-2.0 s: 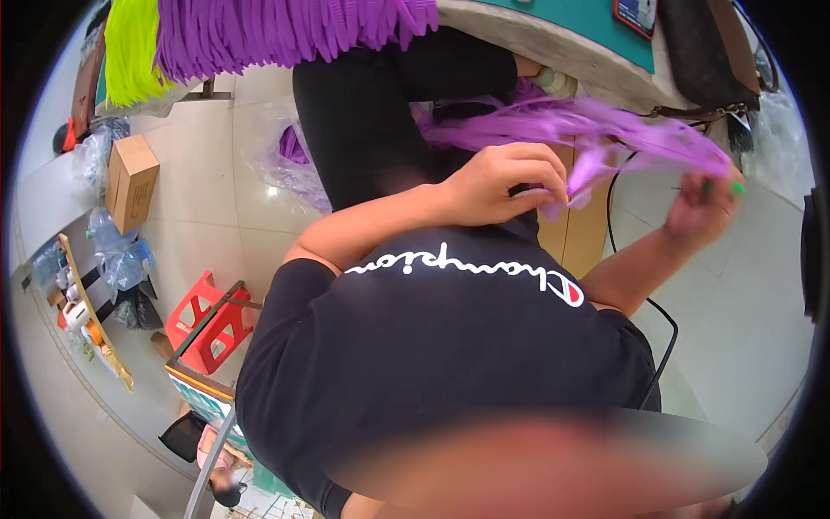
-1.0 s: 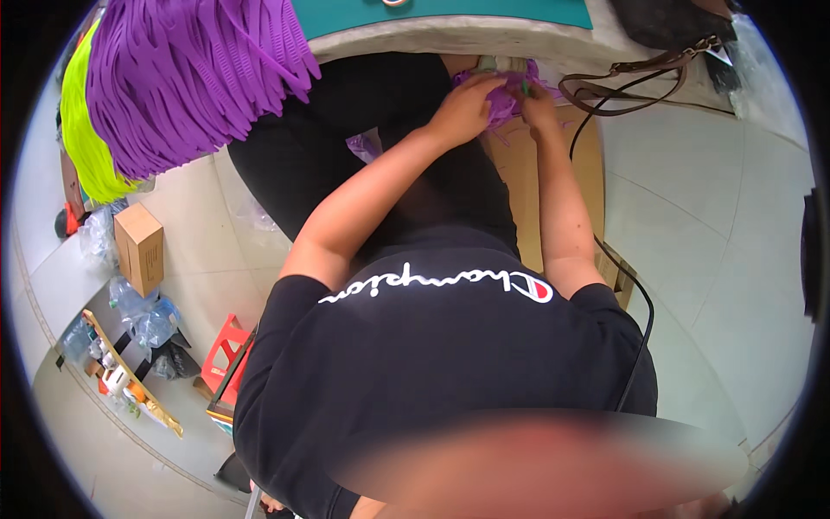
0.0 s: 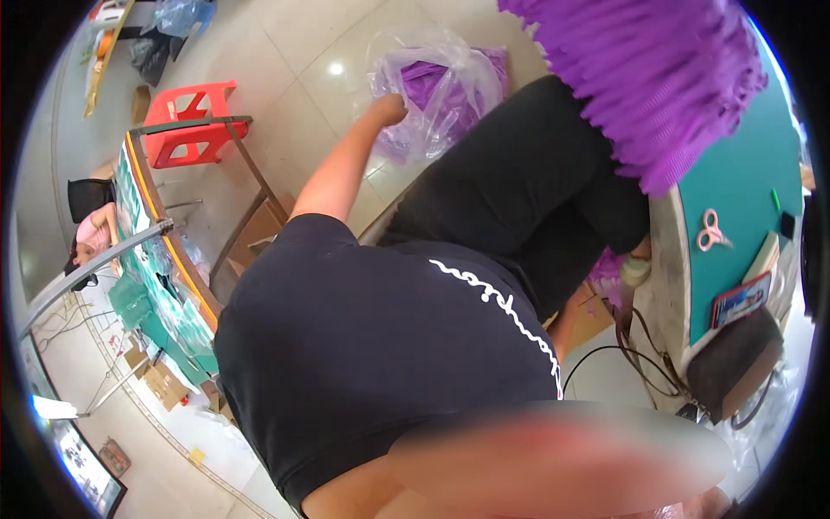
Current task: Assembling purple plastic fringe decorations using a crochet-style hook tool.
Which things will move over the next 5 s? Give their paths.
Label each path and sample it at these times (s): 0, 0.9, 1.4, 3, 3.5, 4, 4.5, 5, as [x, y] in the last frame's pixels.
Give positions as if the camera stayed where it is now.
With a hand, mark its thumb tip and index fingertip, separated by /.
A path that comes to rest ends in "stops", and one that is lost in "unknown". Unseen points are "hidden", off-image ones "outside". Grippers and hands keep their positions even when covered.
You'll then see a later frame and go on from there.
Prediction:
purple sheet of joined plastic strips: [428, 88] [440, 102] [415, 87] [553, 166] [572, 169] [571, 170] [594, 345] [550, 208]
green-handled hook tool: hidden hidden hidden [667, 243] [665, 245] [657, 238] [629, 356] [635, 259]
left hand: [428, 109]/[421, 107] [440, 93]/[428, 87] [392, 85]/[389, 86] outside [657, 8]/[663, 4] outside [189, 230]/[204, 231] [434, 93]/[409, 91]
right hand: [573, 272]/[576, 269] [575, 290]/[582, 293] [579, 282]/[586, 282] [654, 231]/[651, 233] [655, 230]/[651, 235] [641, 226]/[647, 230] [611, 346]/[635, 341] [621, 249]/[634, 243]

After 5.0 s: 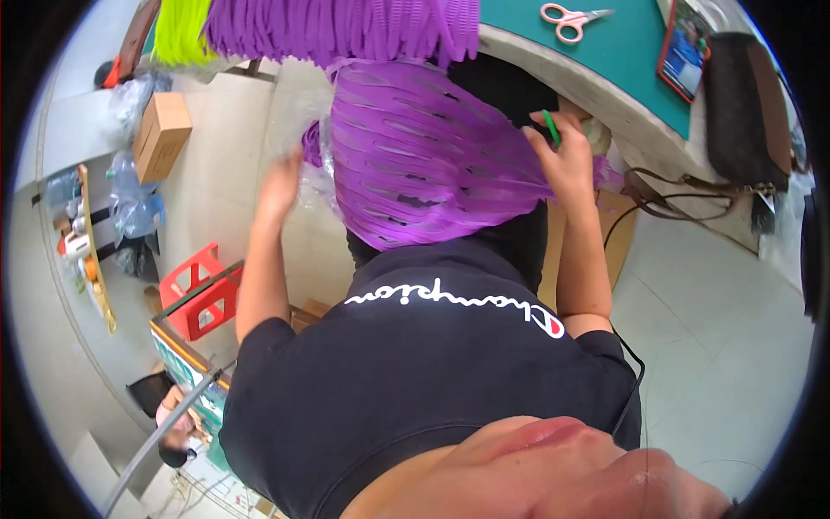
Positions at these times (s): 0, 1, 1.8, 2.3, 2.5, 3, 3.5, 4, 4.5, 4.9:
purple sheet of joined plastic strips: [428, 156] [445, 155] [435, 142] [442, 149] [447, 154] [438, 143] [461, 156] [454, 157] [443, 155] [444, 155]
green-handled hook tool: [551, 127] [587, 108] [543, 138] [550, 143] [557, 138] [515, 164] [680, 232] [541, 163] [548, 155] [546, 153]
left hand: [297, 151]/[293, 161] [426, 110]/[446, 109] [459, 120]/[470, 110] [463, 135]/[464, 119] [458, 127]/[458, 111] [463, 133]/[464, 119] [428, 115]/[423, 100] [431, 118]/[453, 114] [462, 127]/[457, 115] [464, 133]/[452, 107]
right hand: [527, 131]/[538, 115] [555, 100]/[541, 113] [514, 130]/[507, 122] [516, 123]/[514, 121] [526, 128]/[522, 130] [485, 138]/[506, 141] [679, 186]/[681, 201] [519, 134]/[522, 126] [503, 127]/[515, 122] [508, 125]/[515, 120]

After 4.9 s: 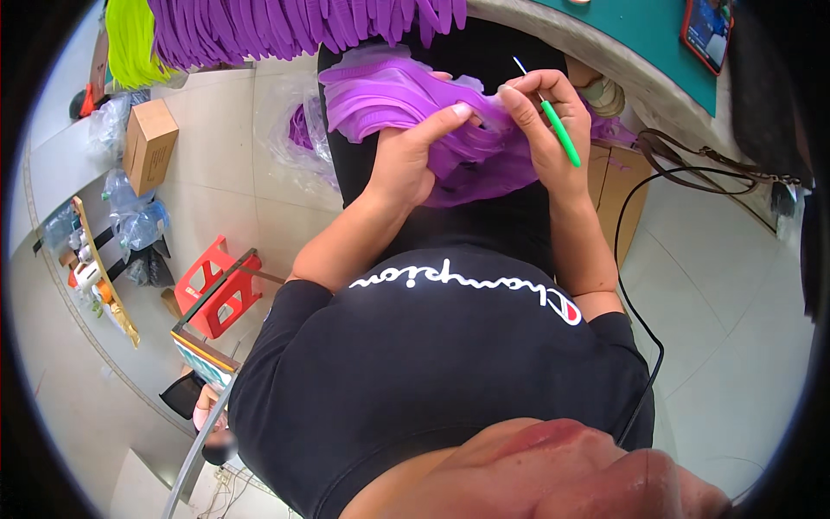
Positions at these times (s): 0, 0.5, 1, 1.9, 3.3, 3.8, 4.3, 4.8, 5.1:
purple sheet of joined plastic strips: [441, 132] [430, 142] [430, 139] [424, 138] [426, 152] [435, 164] [438, 165] [448, 174] [438, 167]
green-handled hook tool: [554, 122] [523, 140] [543, 128] [562, 106] [542, 153] [538, 143] [561, 139] [587, 157] [571, 146]
left hand: [461, 106]/[444, 77] [390, 92]/[403, 77] [327, 109]/[340, 78] [318, 132]/[324, 120] [432, 98]/[435, 85] [450, 134]/[464, 116] [488, 124]/[481, 124] [481, 117]/[489, 123] [481, 107]/[491, 103]
right hand: [509, 93]/[516, 87] [491, 126]/[506, 105] [507, 88]/[513, 80] [513, 84]/[512, 69] [501, 136]/[533, 145] [493, 127]/[527, 133] [509, 126]/[545, 133] [576, 123]/[548, 115] [542, 130]/[528, 123]

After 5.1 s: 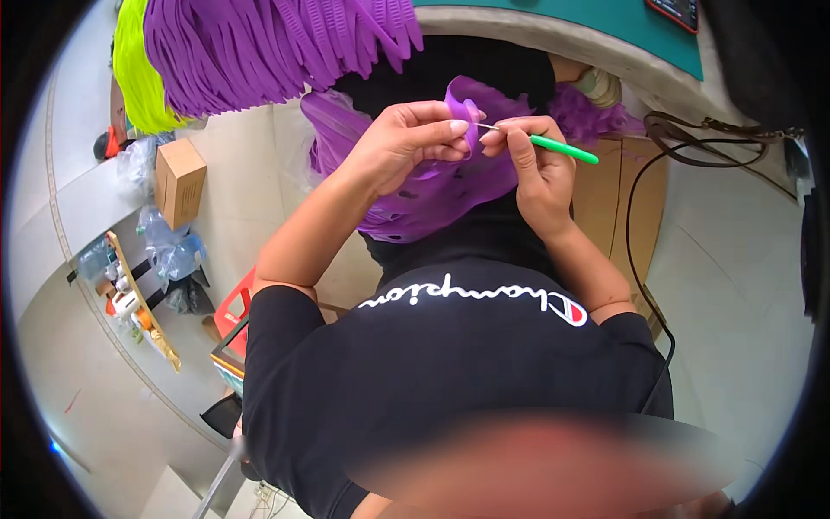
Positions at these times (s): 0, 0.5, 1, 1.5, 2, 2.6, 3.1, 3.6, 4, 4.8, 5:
purple sheet of joined plastic strips: [428, 186] [429, 188] [432, 186] [432, 184] [452, 152] [450, 172] [403, 197] [389, 184] [396, 186] [431, 165] [450, 172]
green-handled hook tool: [549, 144] [542, 147] [523, 152] [552, 156] [454, 268] [366, 388] [513, 205] [498, 145] [457, 155] [636, 41] outside
left hand: [457, 122]/[471, 116] [456, 125]/[469, 116] [458, 129]/[469, 116] [451, 129]/[467, 120] [470, 98]/[477, 103] [479, 63]/[483, 74] [384, 142]/[377, 143] [375, 118]/[380, 131] [384, 119]/[389, 128] [391, 122]/[388, 137] [390, 135]/[387, 147]
right hand: [515, 134]/[502, 129] [510, 135]/[500, 129] [491, 135]/[488, 134] [506, 131]/[511, 130] [404, 245]/[413, 243] [332, 412]/[338, 403] [441, 178]/[484, 184] [455, 123]/[482, 126] [406, 142]/[440, 142] outside outside

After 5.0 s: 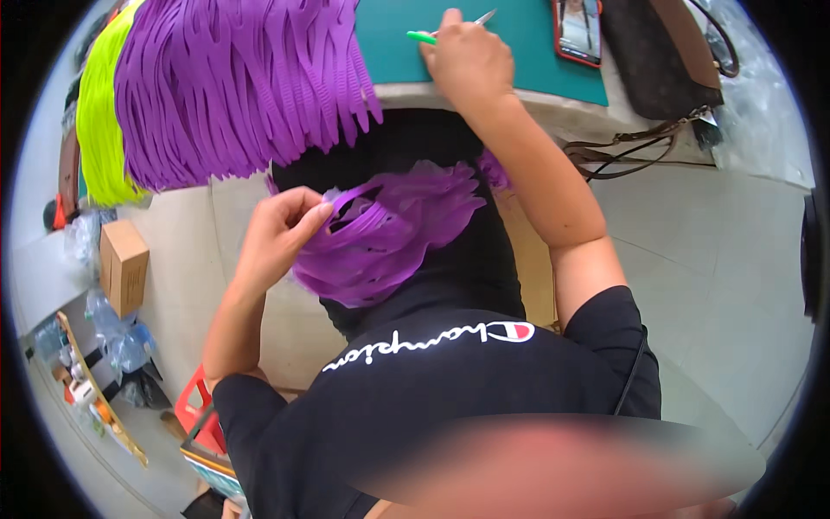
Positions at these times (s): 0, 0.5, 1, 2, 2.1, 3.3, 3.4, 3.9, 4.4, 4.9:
green-handled hook tool: [423, 38] [507, 26] [435, 124] [411, 187] [409, 187] [407, 190] [407, 191] [404, 194] [410, 192] [408, 150]
pink-handled scissors: [467, 29] [492, 24] [400, 105] [378, 174] [376, 174] [375, 177] [375, 177] [371, 178] [374, 178] [381, 136]
left hand: [325, 205]/[324, 217] [330, 191]/[335, 204] [328, 196]/[337, 208] [332, 190]/[346, 202] [332, 191]/[346, 204] [333, 195]/[346, 206] [333, 193]/[346, 206] [333, 194]/[345, 204] [331, 197]/[344, 205] [326, 188]/[331, 198]
right hand: [431, 37]/[459, 36] [495, 30]/[514, 18] [429, 121]/[408, 94] [422, 158]/[364, 152] [421, 158]/[362, 152] [421, 159]/[362, 153] [420, 159]/[361, 152] [414, 158]/[356, 153] [419, 154]/[366, 145] [398, 148]/[381, 128]

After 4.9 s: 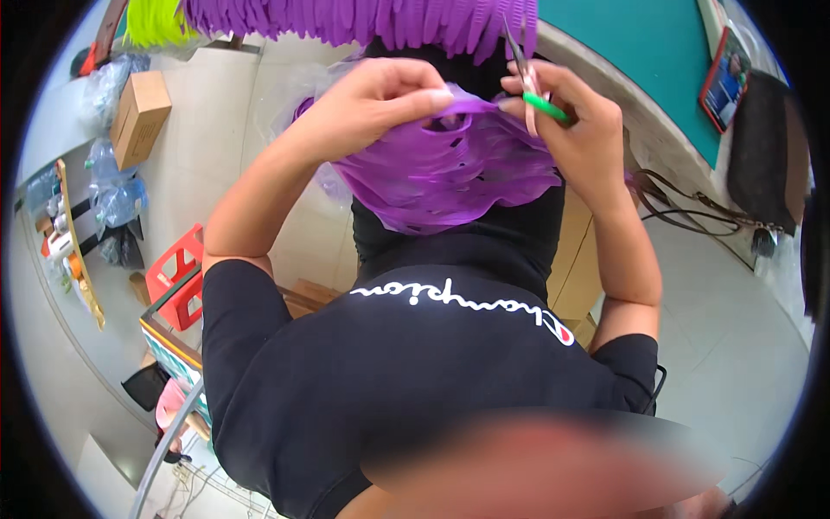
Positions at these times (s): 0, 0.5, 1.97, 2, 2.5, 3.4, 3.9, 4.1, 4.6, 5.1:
purple sheet of joined plastic strips: [447, 165] [435, 138] [427, 145] [427, 146] [425, 144] [427, 156] stops
green-handled hook tool: [546, 106] [637, 37] [544, 136] [545, 137] [547, 146] [537, 162] [522, 185] [521, 155] [518, 164] [511, 180]
pink-handled scissors: [525, 78] [611, 18] hidden hidden hidden hidden hidden hidden hidden hidden
left hand: [448, 100]/[443, 113] [335, 149]/[319, 183] [453, 150]/[451, 116] [454, 150]/[451, 115] [456, 150]/[451, 113] [439, 138]/[442, 115] [449, 147]/[438, 106] [445, 146]/[434, 108] [440, 148]/[437, 122] [434, 125]/[435, 106]
right hand: [536, 99]/[529, 71] [599, 50]/[613, 42] [518, 136]/[505, 130] [518, 137]/[505, 130] [510, 142]/[503, 136] [498, 147]/[500, 136] [481, 155]/[487, 147] [483, 140]/[489, 136] [459, 139]/[490, 144] [470, 144]/[504, 158]

